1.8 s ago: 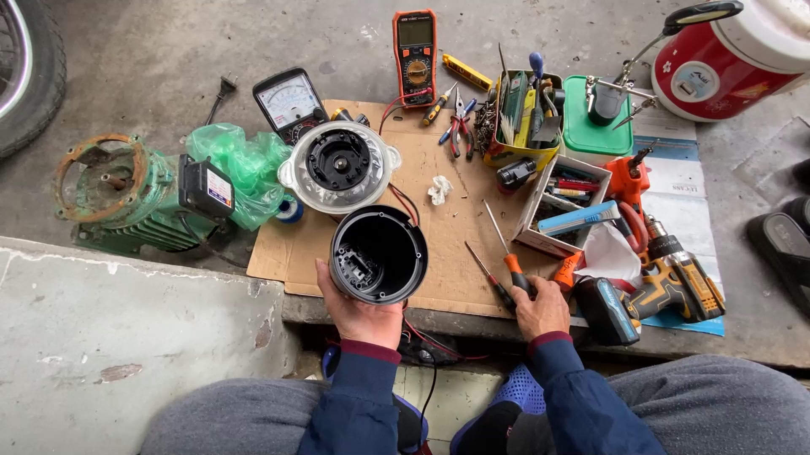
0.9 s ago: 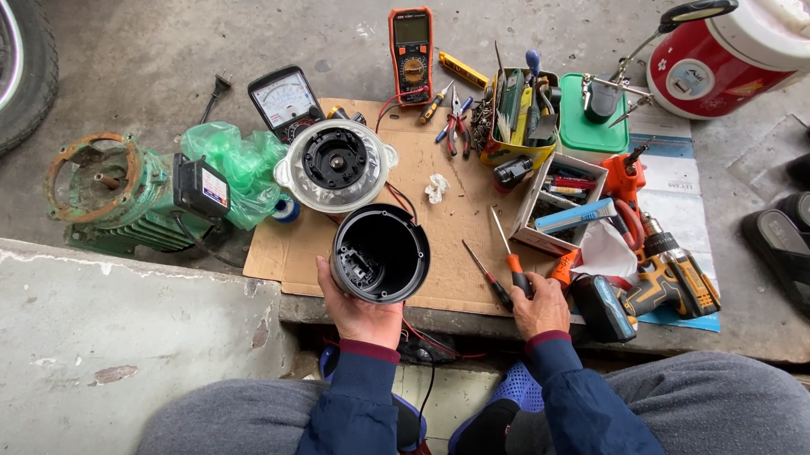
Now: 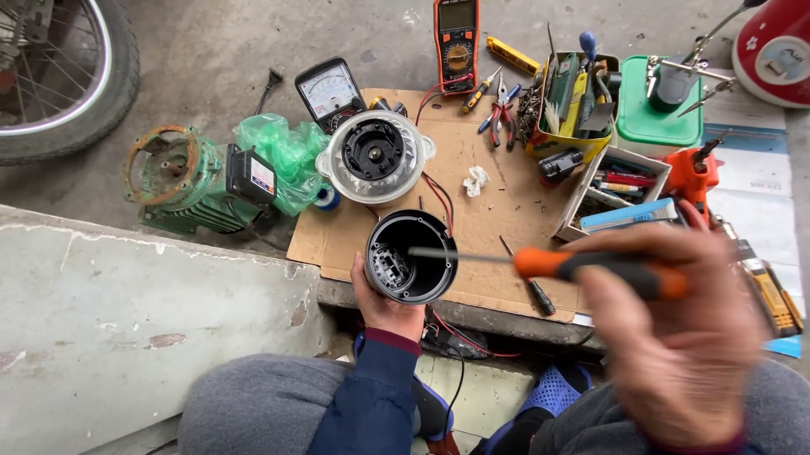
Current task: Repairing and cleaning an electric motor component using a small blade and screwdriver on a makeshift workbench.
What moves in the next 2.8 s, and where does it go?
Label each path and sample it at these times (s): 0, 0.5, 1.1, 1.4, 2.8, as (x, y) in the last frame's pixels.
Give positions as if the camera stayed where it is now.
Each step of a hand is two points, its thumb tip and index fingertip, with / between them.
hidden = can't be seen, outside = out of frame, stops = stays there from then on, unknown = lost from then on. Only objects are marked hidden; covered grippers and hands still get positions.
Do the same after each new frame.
steel motor housing with black rim: (410, 258) (418, 263) (424, 264) (429, 268) (455, 268)
orange and black screwdriver: (544, 263) (484, 246) (479, 242) (473, 245) (519, 244)
left hand: (358, 256)/(386, 235) (366, 253)/(392, 244) (373, 249)/(397, 245) (376, 248)/(400, 241) (404, 244)/(416, 243)
right hand: (586, 268)/(611, 237) (498, 250)/(513, 236) (492, 241)/(502, 233) (489, 249)/(493, 233) (526, 248)/(530, 243)

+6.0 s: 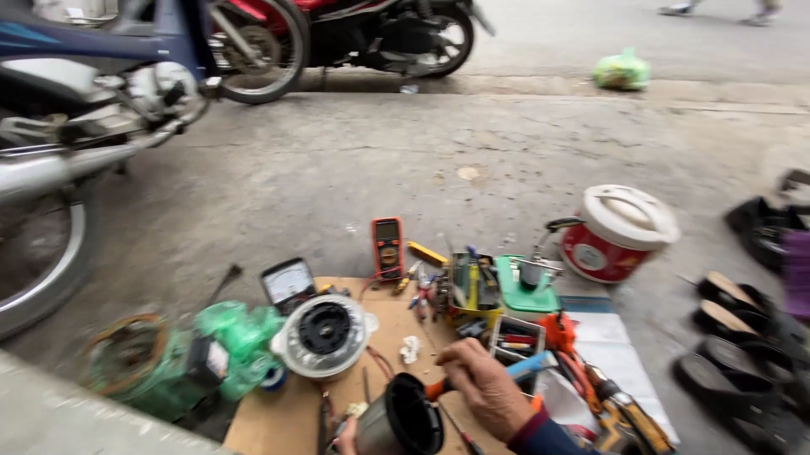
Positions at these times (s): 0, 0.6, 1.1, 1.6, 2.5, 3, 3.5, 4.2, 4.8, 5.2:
steel motor housing with black rim: (399, 418) (400, 409) (401, 398) (415, 409) (431, 399) (402, 385) (390, 394) (396, 401) (408, 405) (428, 421)
orange and black screwdriver: (437, 389) (454, 382) (458, 390) (466, 411) (469, 417) (480, 423) (485, 427) (484, 428) (458, 378) (458, 378)
right hand: (446, 364)/(438, 367) (464, 354)/(459, 359) (472, 380)/(466, 388) (458, 425)/(461, 416) (462, 435)/(466, 412) (470, 441)/(479, 423) (478, 440)/(485, 426) (482, 443)/(490, 423) (457, 407)/(460, 396) (436, 418)/(453, 383)

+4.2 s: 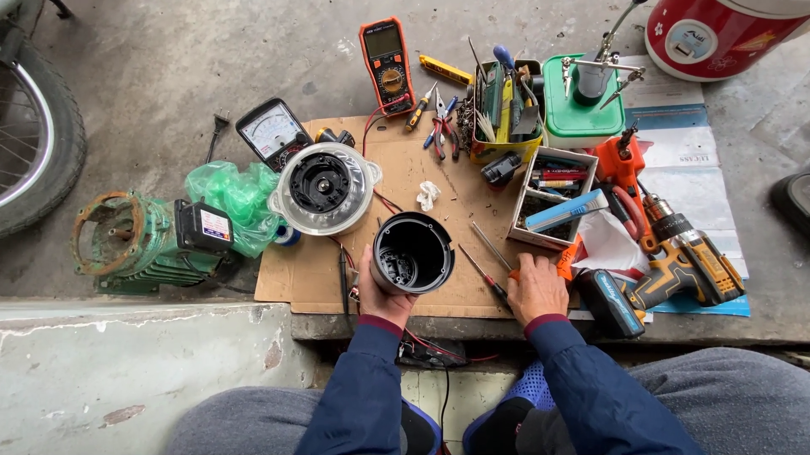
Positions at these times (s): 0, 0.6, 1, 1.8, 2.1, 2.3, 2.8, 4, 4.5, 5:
steel motor housing with black rim: (411, 254) (424, 258) (443, 277) (444, 278) (440, 277) (440, 278) (420, 267) (424, 263) (430, 265) (432, 266)
orange and black screwdriver: (511, 270) (476, 233) (476, 233) (476, 233) (476, 233) (476, 233) (510, 266) (545, 238) (485, 253) (484, 253)
left hand: (365, 240)/(393, 248) (377, 238)/(397, 249) (404, 242)/(411, 233) (407, 240)/(412, 232) (399, 240)/(410, 235) (400, 243)/(416, 240) (375, 249)/(401, 241) (376, 258)/(397, 257) (382, 249)/(404, 270) (385, 248)/(407, 270)
right hand: (510, 281)/(520, 262) (476, 261)/(482, 247) (447, 281)/(473, 234) (454, 281)/(474, 239) (444, 278)/(476, 235) (427, 286)/(477, 232) (510, 269)/(524, 264) (570, 232)/(583, 222) (492, 245)/(503, 237) (492, 245)/(502, 238)

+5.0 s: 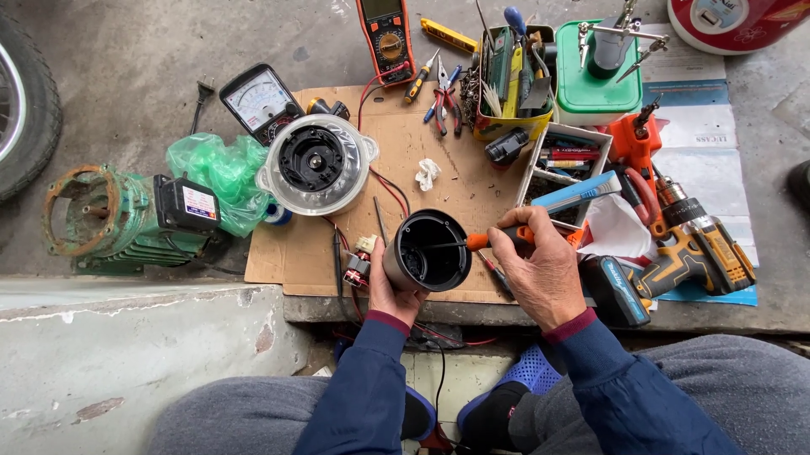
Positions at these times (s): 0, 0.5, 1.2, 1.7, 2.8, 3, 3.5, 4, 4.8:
steel motor housing with black rim: (428, 252) (432, 257) (434, 258) (431, 251) (437, 247) (454, 246) (465, 243) (461, 245) (416, 286)
round black plastic cap: hidden hidden hidden hidden (394, 242) (424, 240) (461, 240) (455, 240) (386, 281)
orange and black screwdriver: (483, 240) (481, 239) (486, 235) (495, 237) (553, 265) (563, 261) (564, 265) (566, 277) (523, 261)
left hand: (378, 234)/(402, 255) (383, 236)/(405, 258) (384, 235)/(406, 258) (380, 230)/(403, 254) (425, 230)/(384, 216) (458, 239)/(415, 211) (489, 247)/(455, 208) (480, 264)/(438, 208) (425, 289)/(358, 254)
right hand: (492, 233)/(503, 226) (485, 224)/(497, 226) (494, 235)/(497, 209) (515, 224)/(512, 219) (561, 262)/(564, 257) (574, 261)/(577, 256) (578, 260)/(581, 254) (571, 291)/(575, 279) (523, 274)/(537, 261)

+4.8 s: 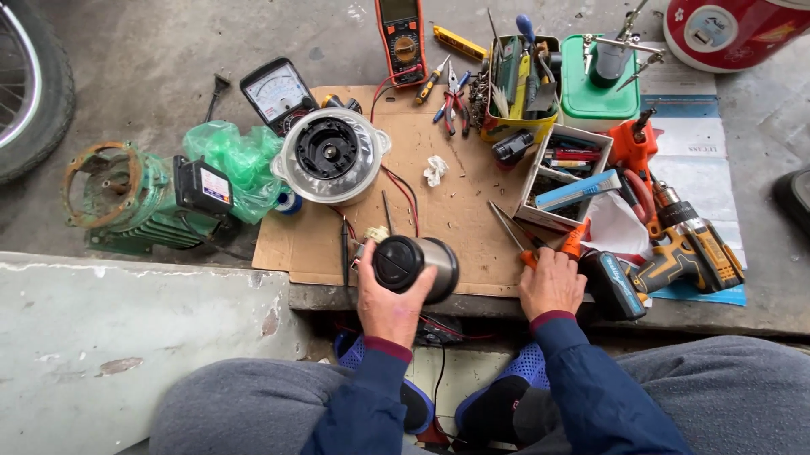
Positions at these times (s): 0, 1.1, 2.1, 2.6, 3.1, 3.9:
steel motor housing with black rim: (427, 269) (485, 286) (489, 283) (491, 288) (493, 297) (495, 291)
round black plastic cap: (397, 263) (439, 287) (431, 285) (440, 292) (445, 304) (441, 298)
orange and black screwdriver: (526, 255) (494, 235) stops
left hand: (435, 271)/(371, 237) (470, 297)/(440, 272) (468, 298)/(435, 271) (472, 304)/(446, 277) (477, 338)/(453, 266) (480, 328)/(448, 265)
right hand: (525, 269)/(539, 257) (495, 274)/(505, 240) (502, 271)/(512, 235) (499, 271)/(506, 244) (503, 243)/(503, 258) (502, 282)/(506, 234)

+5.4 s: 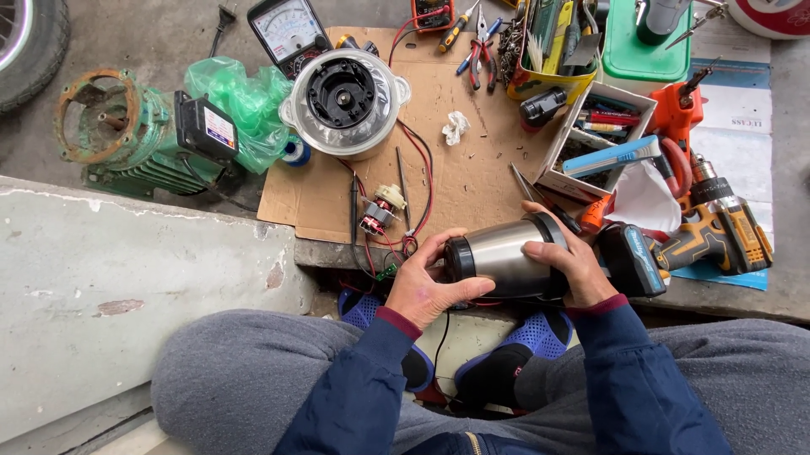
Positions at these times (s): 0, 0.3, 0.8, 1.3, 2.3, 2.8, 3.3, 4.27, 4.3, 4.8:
steel motor housing with black rim: (513, 259) (514, 259) (512, 256) (526, 249) (535, 245) (523, 240) (497, 235) (498, 236) (499, 236) (492, 155)
round black plastic cap: (458, 260) (461, 261) (454, 258) (448, 244) (456, 247) (453, 246) (462, 247) (436, 247) stops
left hand: (491, 286)/(461, 225) (492, 288)/(462, 224) (489, 282)/(456, 226) (479, 271)/(452, 213) (473, 278)/(455, 207) (470, 272)/(451, 209) (492, 268)/(461, 218) (464, 240)/(428, 220) stops
right hand: (522, 248)/(523, 202) (528, 249)/(526, 202) (523, 243)/(529, 201) (549, 214)/(537, 211) (574, 218)/(533, 204) (563, 210)/(523, 205) (515, 189)/(511, 187) (515, 222)/(526, 209) (515, 221)/(526, 208) (512, 132)/(519, 113)

